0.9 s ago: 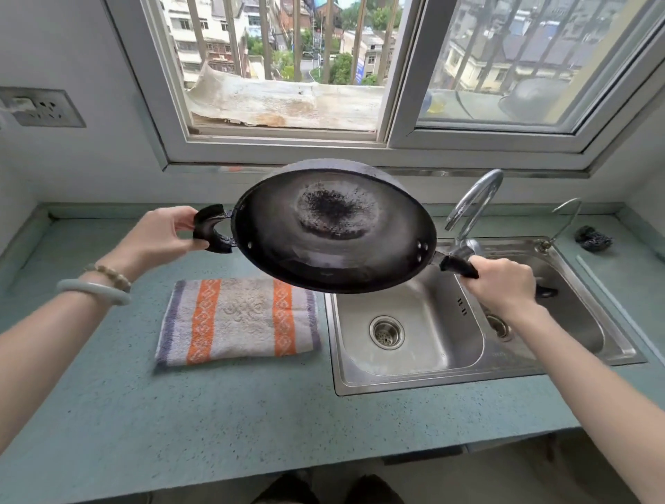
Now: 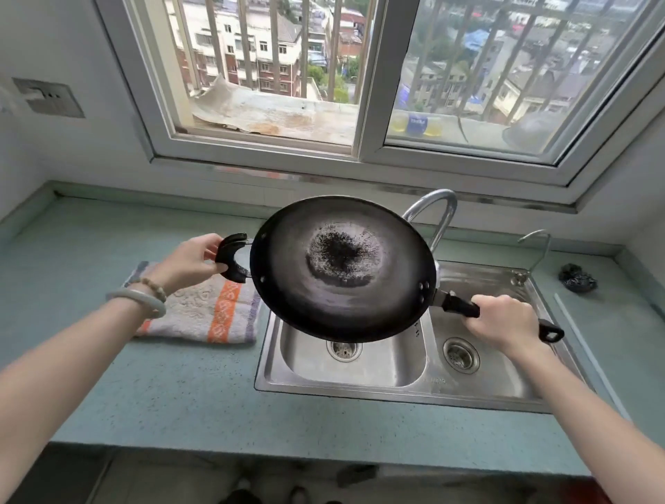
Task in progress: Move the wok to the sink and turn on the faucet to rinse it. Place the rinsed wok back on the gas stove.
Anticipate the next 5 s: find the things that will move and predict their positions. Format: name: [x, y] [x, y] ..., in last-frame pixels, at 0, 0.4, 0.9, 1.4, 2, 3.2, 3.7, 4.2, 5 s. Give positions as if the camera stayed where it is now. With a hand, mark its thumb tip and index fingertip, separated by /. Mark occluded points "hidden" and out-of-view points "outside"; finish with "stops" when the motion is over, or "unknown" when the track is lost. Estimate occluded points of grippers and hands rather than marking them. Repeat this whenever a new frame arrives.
black wok with long handle: [342, 268] [218, 284] outside hidden hidden hidden hidden hidden hidden
left hand: [222, 269]/[228, 254] [45, 286]/[41, 272] outside unknown
right hand: [471, 314]/[482, 319] [369, 283]/[378, 282] [69, 448]/[76, 435] outside unknown

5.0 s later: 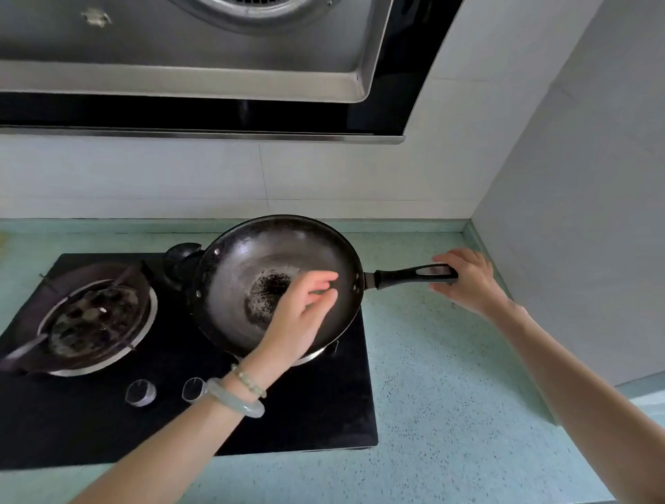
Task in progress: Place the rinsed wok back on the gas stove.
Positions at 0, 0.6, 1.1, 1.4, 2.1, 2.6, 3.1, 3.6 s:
black wok with long handle: [279, 288] [284, 290] [292, 290] [293, 293] [291, 307] [276, 325] [269, 335] [272, 314]
left hand: [335, 293]/[341, 279] [389, 323]/[381, 294] [409, 277]/[411, 278] [412, 291]/[415, 291] [417, 362]/[410, 362] [350, 422]/[350, 413] [279, 442]/[281, 437] [284, 433]/[289, 426]
right hand: [431, 287]/[433, 260] [450, 285]/[443, 256] [455, 282]/[451, 278] [457, 298]/[456, 293] [443, 404]/[448, 388] [359, 475]/[368, 464] [259, 502]/[278, 490] [267, 486]/[282, 471]

